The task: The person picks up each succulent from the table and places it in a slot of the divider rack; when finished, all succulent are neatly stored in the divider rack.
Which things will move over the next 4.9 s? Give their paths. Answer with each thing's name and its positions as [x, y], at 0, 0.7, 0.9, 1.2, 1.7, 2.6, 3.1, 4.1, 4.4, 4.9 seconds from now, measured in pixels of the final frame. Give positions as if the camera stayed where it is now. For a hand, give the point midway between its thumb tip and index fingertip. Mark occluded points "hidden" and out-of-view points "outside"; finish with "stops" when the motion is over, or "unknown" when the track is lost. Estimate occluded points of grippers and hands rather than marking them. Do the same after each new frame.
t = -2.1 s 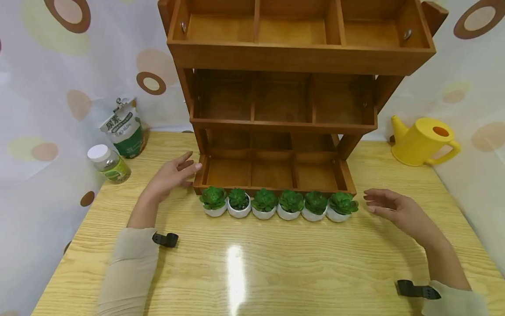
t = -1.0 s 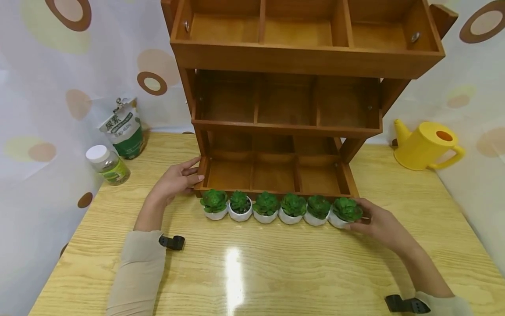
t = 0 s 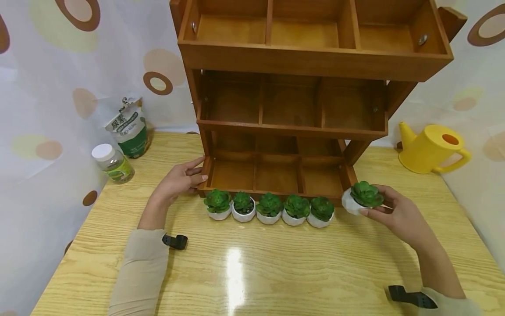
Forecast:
succulent in white pot: [361, 197] [348, 179] [341, 176] [333, 170] [326, 169] [324, 175] stops
right hand: [365, 197] [352, 180] [346, 175] [339, 170] [331, 168] [332, 173] [342, 170] [353, 200] [345, 206] [336, 206]

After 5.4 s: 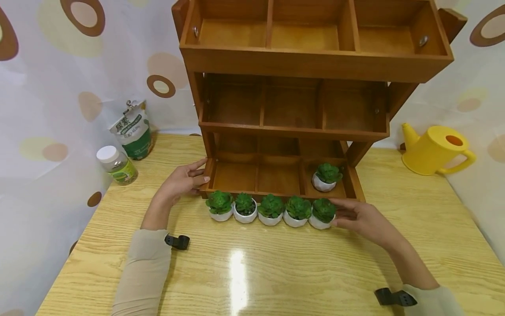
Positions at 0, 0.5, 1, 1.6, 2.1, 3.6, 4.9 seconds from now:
dark green succulent in white pot: [323, 213] [322, 215] [323, 217] [330, 212] [335, 193] [292, 171] [274, 176]
right hand: [332, 208] [329, 211] [326, 214] [335, 209] [339, 192] [296, 171] [281, 174]

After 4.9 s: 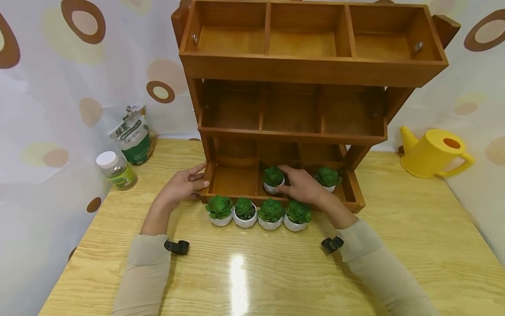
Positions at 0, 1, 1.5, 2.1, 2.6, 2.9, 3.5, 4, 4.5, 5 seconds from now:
right hand: [281, 177] [302, 179] [322, 192] [322, 209] [315, 212] [313, 213] [308, 212] [303, 215] [301, 216] [306, 209]

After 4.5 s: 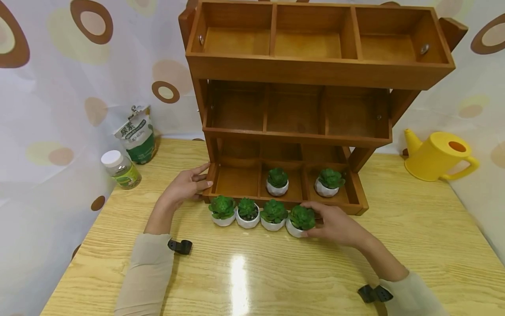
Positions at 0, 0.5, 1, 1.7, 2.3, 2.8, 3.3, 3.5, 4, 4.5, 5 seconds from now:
succulent in white pot: [301, 221] [305, 213] [296, 199] [264, 184] [240, 178] [233, 179] [234, 178] [237, 178] stops
right hand: [304, 217] [309, 210] [300, 196] [269, 182] [246, 175] [241, 175] [240, 173] [242, 172] [268, 169] [300, 187] [306, 205]

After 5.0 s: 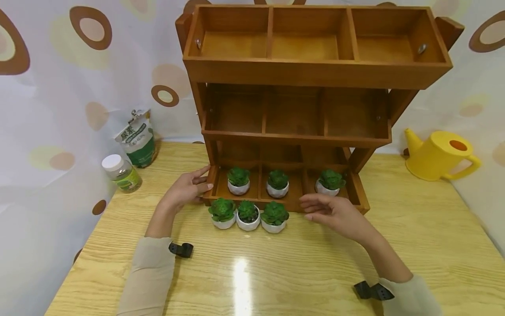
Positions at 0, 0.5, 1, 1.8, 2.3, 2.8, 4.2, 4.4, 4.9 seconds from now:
succulent in white pot: [275, 217] [275, 217] [275, 217] [273, 220] [273, 221] [273, 222] [326, 162] [341, 143] [366, 111]
right hand: [306, 206] [296, 212] [285, 213] [281, 217] [280, 218] [279, 219] [332, 162] [347, 145] [369, 119]

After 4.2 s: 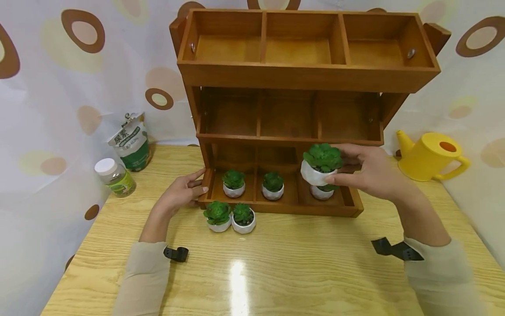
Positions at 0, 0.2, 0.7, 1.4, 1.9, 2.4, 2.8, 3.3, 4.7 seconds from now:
succulent in white pot: [320, 164] [335, 145] [359, 114] [354, 119] [355, 125] stops
right hand: [326, 164] [340, 148] [361, 121] [356, 118] [366, 123] [332, 162] [298, 186] [265, 211] [250, 217]

